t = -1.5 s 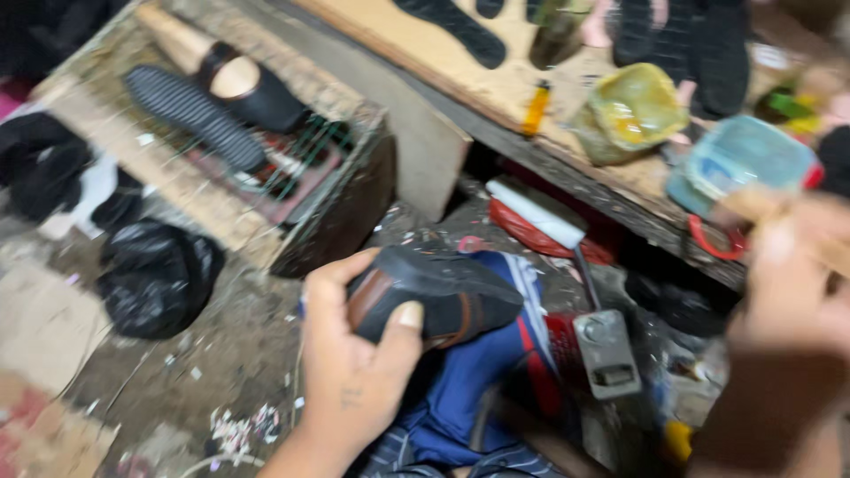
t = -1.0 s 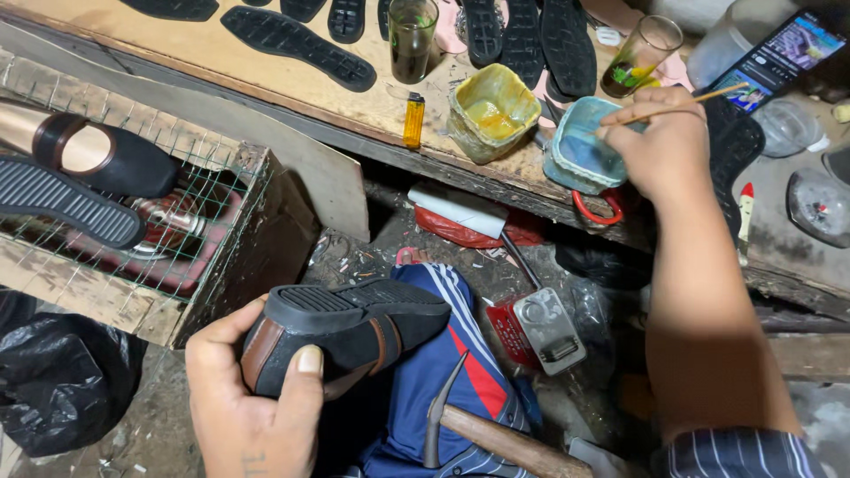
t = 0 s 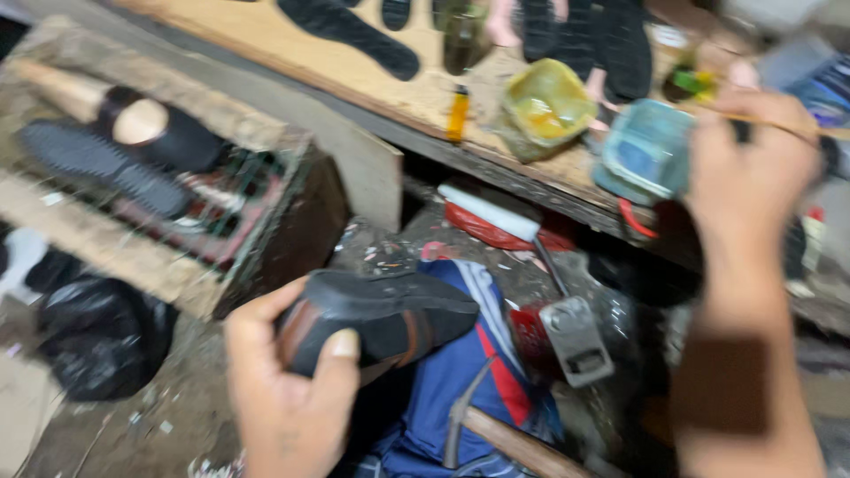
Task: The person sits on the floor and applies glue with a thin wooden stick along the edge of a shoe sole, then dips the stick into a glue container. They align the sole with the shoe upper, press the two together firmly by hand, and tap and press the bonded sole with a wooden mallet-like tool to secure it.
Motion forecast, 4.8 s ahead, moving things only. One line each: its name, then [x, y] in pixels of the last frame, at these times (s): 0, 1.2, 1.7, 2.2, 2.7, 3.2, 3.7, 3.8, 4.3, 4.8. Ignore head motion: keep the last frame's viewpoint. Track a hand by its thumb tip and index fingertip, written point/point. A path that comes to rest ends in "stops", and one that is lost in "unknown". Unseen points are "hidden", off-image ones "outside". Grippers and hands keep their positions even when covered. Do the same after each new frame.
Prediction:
black shoe with brown-edged strap on a wooden last: [379, 320] [380, 309] [380, 309] [384, 304] [382, 312] [388, 315] [405, 312] [405, 311] [398, 315] [365, 334]
thin wooden glue stick: [770, 123] [532, 318] [530, 332] [541, 342] [536, 353] [539, 336] [549, 358] [550, 362] [537, 372] [489, 339]
left hand: [347, 334]/[303, 285] [374, 316]/[326, 277] [374, 317]/[325, 278] [384, 318]/[332, 277] [363, 323]/[319, 283] [378, 330]/[330, 286] [418, 331]/[359, 278] [420, 331]/[360, 277] [392, 338]/[340, 290] [333, 368]/[300, 316]
right hand: [707, 126]/[708, 114] [417, 314]/[428, 297] [420, 318]/[433, 305] [416, 321]/[424, 305] [414, 328]/[423, 316] [438, 328]/[451, 308] [441, 335]/[445, 314] [442, 333]/[444, 316] [437, 344]/[447, 334] [377, 360]/[379, 343]

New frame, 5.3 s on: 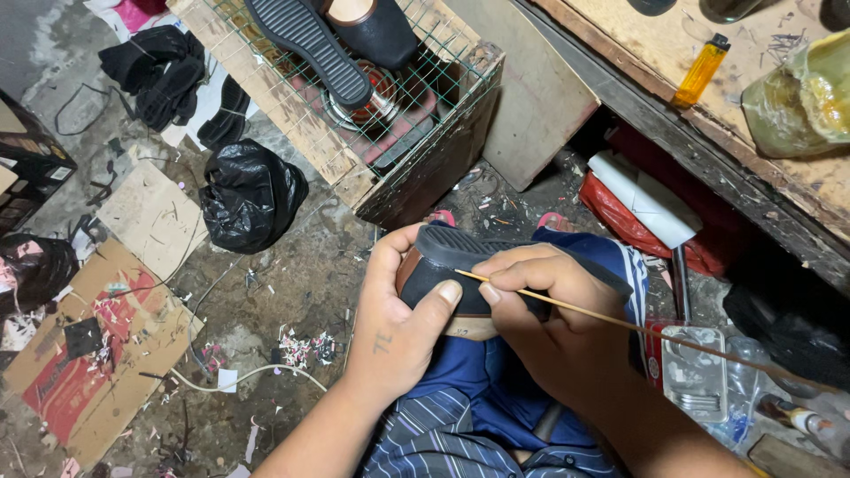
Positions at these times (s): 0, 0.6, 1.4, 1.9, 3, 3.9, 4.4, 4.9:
black shoe with brown-edged strap on a wooden last: [486, 274] [492, 280] [499, 343] [512, 356] [511, 300] [546, 292] [499, 340] [486, 362]
thin wooden glue stick: [631, 327] [648, 306] [647, 331] [675, 331] [775, 344] [848, 366] [725, 352] [603, 340]
left hand: [449, 291]/[429, 234] [454, 285]/[433, 228] [496, 321]/[472, 263] [515, 329]/[482, 264] [493, 294]/[455, 218] [407, 228]/[412, 198] [424, 224]/[435, 200] [463, 241]/[468, 220]
right hand: [492, 295]/[499, 282] [537, 286]/[553, 271] [522, 280]/[527, 263] [540, 293]/[541, 271] [672, 304]/[653, 258] [821, 321]/[801, 271] [666, 306]/[672, 274] [528, 289]/[559, 241]

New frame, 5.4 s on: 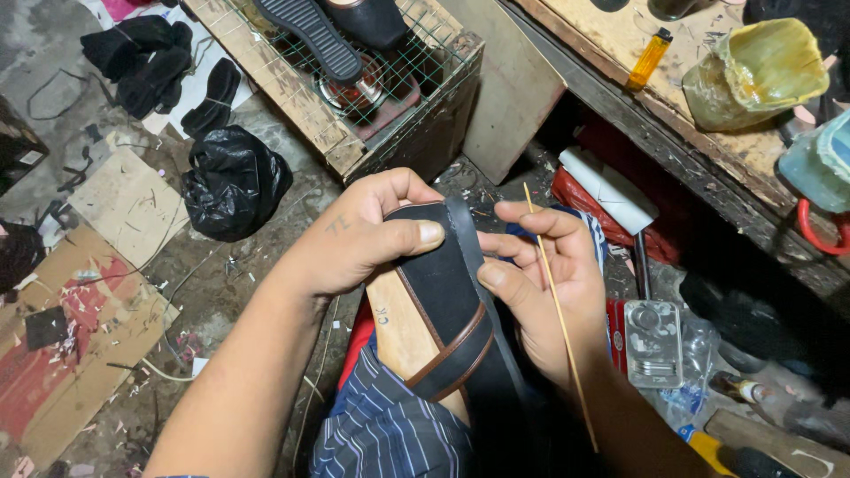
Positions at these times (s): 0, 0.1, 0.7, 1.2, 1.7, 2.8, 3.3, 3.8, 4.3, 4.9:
black shoe with brown-edged strap on a wooden last: [458, 340] [457, 336] [549, 254] [537, 267] [538, 275] [493, 299] [494, 302] [499, 304] [519, 285] [577, 218]
thin wooden glue stick: [558, 313] [562, 301] [796, 202] [706, 129] [701, 151] outside outside outside outside [738, 314]
left hand: [434, 233]/[444, 211] [426, 226]/[437, 201] [358, 233]/[456, 239] [477, 285]/[505, 274] [480, 295]/[508, 283] [459, 288]/[475, 301] [456, 292]/[471, 299] [464, 296]/[480, 307] [486, 289]/[502, 296] [519, 274]/[542, 247]
right hand: [491, 275]/[523, 223] [496, 272]/[529, 212] [745, 112]/[775, 100] [624, 93]/[661, 41] [625, 110]/[663, 61] outside outside outside outside [593, 303]/[608, 279]

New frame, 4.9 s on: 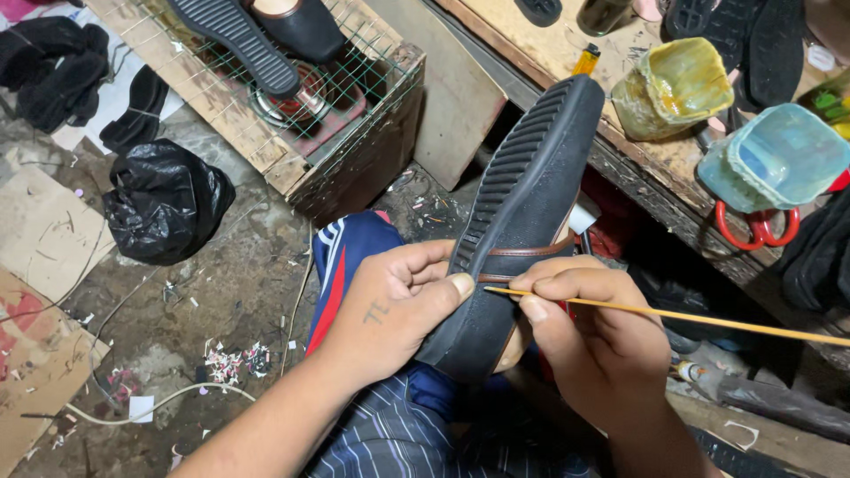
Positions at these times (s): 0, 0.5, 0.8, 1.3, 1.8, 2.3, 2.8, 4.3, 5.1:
black shoe with brown-edged strap on a wooden last: [518, 226] [520, 227] [518, 234] [519, 242] [516, 246] [509, 245] [511, 245] [510, 197] [495, 261]
thin wooden glue stick: [664, 313] [658, 326] [656, 335] [652, 314] [640, 321] [648, 312] [646, 306] [607, 284] outside
left hand: [465, 285]/[488, 255] [469, 288]/[489, 255] [467, 292]/[490, 259] [469, 299]/[491, 260] [465, 297]/[486, 262] [463, 295]/[482, 265] [467, 297]/[486, 265] [476, 281]/[471, 229] [435, 294]/[451, 267]
right hand: [536, 310]/[548, 287] [525, 309]/[531, 291] [518, 310]/[519, 296] [509, 304]/[515, 296] [509, 310]/[513, 293] [515, 311]/[513, 294] [511, 307]/[508, 293] [568, 249]/[613, 204] [813, 150]/[817, 145]

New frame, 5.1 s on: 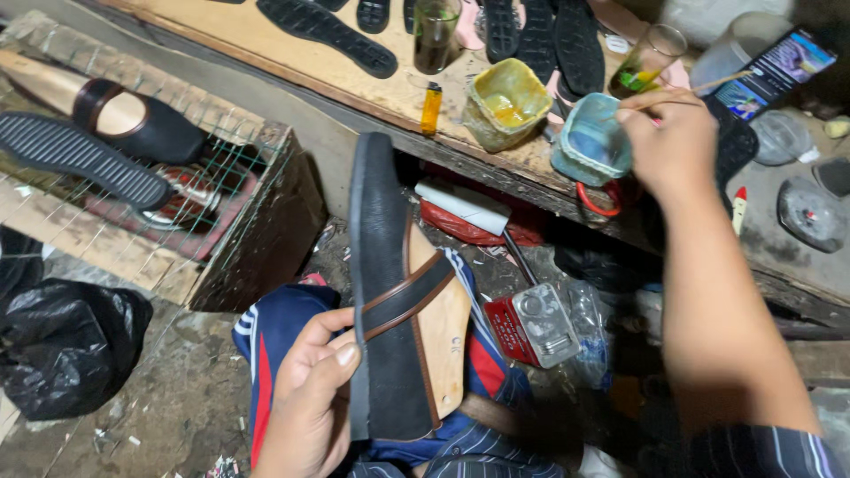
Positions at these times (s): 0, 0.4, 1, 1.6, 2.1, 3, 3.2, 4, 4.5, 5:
black shoe with brown-edged strap on a wooden last: [401, 295] [379, 295] [389, 277] [411, 256] [412, 259] [405, 251] [404, 248] [395, 298] [425, 301] [428, 304]
thin wooden glue stick: [684, 93] [643, 106] [661, 120] [545, 305] [542, 317] [536, 321] [538, 328] [605, 220] [562, 336] [553, 339]
left hand: [352, 347]/[364, 314] [328, 353]/[346, 319] [359, 343]/[358, 303] [387, 333]/[377, 298] [388, 336]/[381, 301] [380, 333]/[372, 294] [380, 331]/[369, 291] [366, 335]/[360, 311] [388, 342]/[385, 312] [396, 346]/[387, 314]
right hand: [630, 116]/[631, 111] [597, 125]/[603, 117] [637, 126]/[639, 122] [457, 329]/[457, 315] [446, 333]/[444, 326] [442, 337]/[438, 324] [433, 335]/[427, 326] [574, 214]/[575, 213] [462, 352]/[461, 338] [448, 351]/[446, 336]

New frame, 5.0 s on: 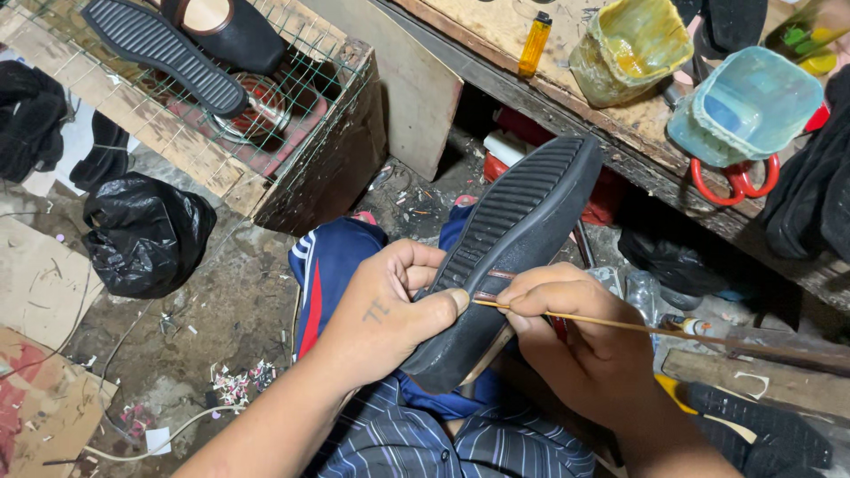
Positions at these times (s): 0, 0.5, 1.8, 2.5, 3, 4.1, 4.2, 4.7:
black shoe with brown-edged strap on a wooden last: [499, 263] [489, 261] [454, 290] [472, 279] [473, 280] [470, 275] [468, 274] [448, 247]
thin wooden glue stick: [648, 329] [623, 338] [843, 77] [603, 266] [583, 283] [575, 268] [581, 272] [653, 337]
left hand: [460, 298]/[452, 265] [450, 293]/[444, 265] [421, 290]/[426, 285] [446, 288]/[441, 285] [445, 291]/[442, 291] [448, 277]/[471, 270] [447, 280]/[468, 266] [419, 282]/[452, 229]
right hand: [518, 316]/[523, 301] [528, 312]/[532, 302] [747, 100]/[753, 89] [499, 295]/[503, 283] [484, 302]/[486, 291] [488, 296]/[486, 287] [492, 301]/[487, 294] [644, 371]/[626, 336]

